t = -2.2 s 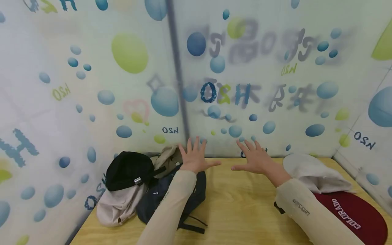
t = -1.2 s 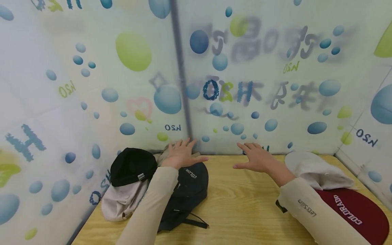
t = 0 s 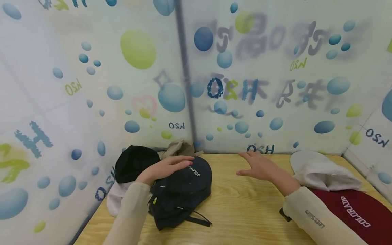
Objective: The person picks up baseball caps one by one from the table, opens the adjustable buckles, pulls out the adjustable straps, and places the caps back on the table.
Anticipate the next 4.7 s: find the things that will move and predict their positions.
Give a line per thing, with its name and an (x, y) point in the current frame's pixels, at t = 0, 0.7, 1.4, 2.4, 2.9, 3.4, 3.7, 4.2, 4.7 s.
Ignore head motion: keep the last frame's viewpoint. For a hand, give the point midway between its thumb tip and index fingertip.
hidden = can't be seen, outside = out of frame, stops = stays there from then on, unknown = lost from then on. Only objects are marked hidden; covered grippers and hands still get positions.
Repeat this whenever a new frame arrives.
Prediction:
navy cap with white COLORADO lettering: (187, 182) (187, 182) (188, 180) (204, 176) (208, 175) (210, 174) (211, 175) (216, 176) (219, 176)
left hand: (188, 161) (182, 179) (178, 181) (197, 161) (204, 159) (208, 158) (210, 157) (213, 157) (214, 158)
right hand: (235, 163) (235, 166) (234, 169) (231, 170) (226, 175) (222, 183) (224, 182) (229, 179) (233, 175)

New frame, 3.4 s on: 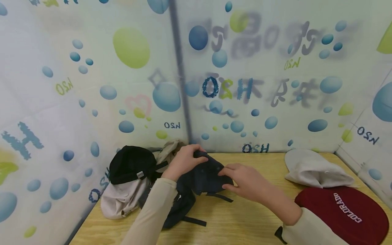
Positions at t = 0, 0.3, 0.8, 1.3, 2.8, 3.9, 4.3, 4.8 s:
navy cap with white COLORADO lettering: (205, 175) (207, 175) (211, 175) (214, 176) (223, 173) (224, 163) stops
left hand: (204, 157) (206, 157) (208, 156) (209, 157) (209, 168) (212, 155) (212, 155) (214, 163)
right hand: (218, 183) (220, 181) (225, 178) (229, 175) (235, 171) (222, 186) (223, 189) (224, 185)

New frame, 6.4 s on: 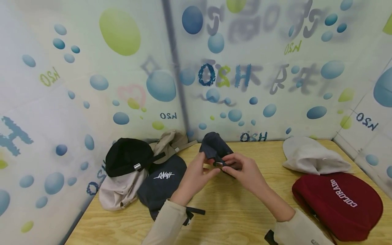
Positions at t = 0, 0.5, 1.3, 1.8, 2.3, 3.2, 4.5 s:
navy cap with white COLORADO lettering: (217, 149) (218, 149) (219, 149) (220, 149) (220, 149) (222, 152) (224, 152)

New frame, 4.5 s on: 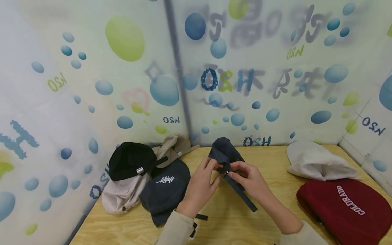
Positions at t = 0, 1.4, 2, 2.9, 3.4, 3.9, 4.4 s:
navy cap with white COLORADO lettering: (227, 156) (223, 157) (226, 157) (226, 164) (225, 165) (229, 166) (235, 164)
left hand: (218, 171) (212, 169) (219, 169) (209, 168) (203, 167) (203, 168) (207, 169)
right hand: (224, 170) (223, 173) (224, 174) (223, 179) (230, 180) (234, 179) (238, 179)

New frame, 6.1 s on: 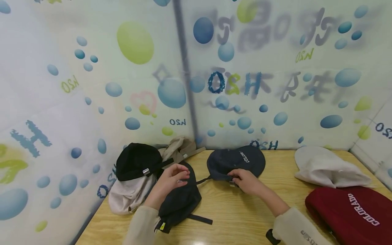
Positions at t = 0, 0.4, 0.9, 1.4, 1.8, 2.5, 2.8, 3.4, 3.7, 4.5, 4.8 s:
navy cap with white COLORADO lettering: (236, 163) (236, 163) (238, 164) (241, 169) stops
navy cap with white graffiti logo: (175, 195) (175, 195) (175, 195) (175, 193) (179, 193) (183, 189) (187, 188) (193, 186) (196, 183) (198, 177) (196, 169)
left hand: (184, 172) (179, 183) (177, 204) (167, 207) (168, 190) (178, 169) (184, 163) (195, 161) (198, 159) (192, 188) (187, 183)
right hand: (227, 178) (228, 181) (228, 183) (228, 183) (226, 182) (219, 181) (209, 183) (213, 183) (218, 181) (217, 173) (213, 175)

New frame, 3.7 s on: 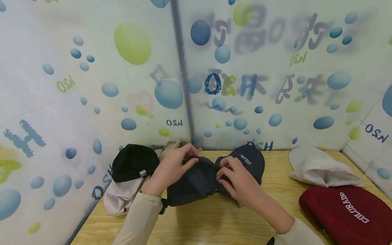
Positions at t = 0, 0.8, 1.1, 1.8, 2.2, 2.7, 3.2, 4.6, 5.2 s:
navy cap with white graffiti logo: (194, 182) (195, 176) (193, 170) (195, 166) (194, 164) (195, 164) (195, 166) stops
left hand: (195, 159) (189, 188) (184, 183) (187, 169) (196, 176) (198, 177) (196, 177) (202, 179) (189, 172)
right hand: (215, 180) (214, 173) (210, 175) (205, 180) (202, 178) (202, 180) (204, 178) (205, 178) (205, 181)

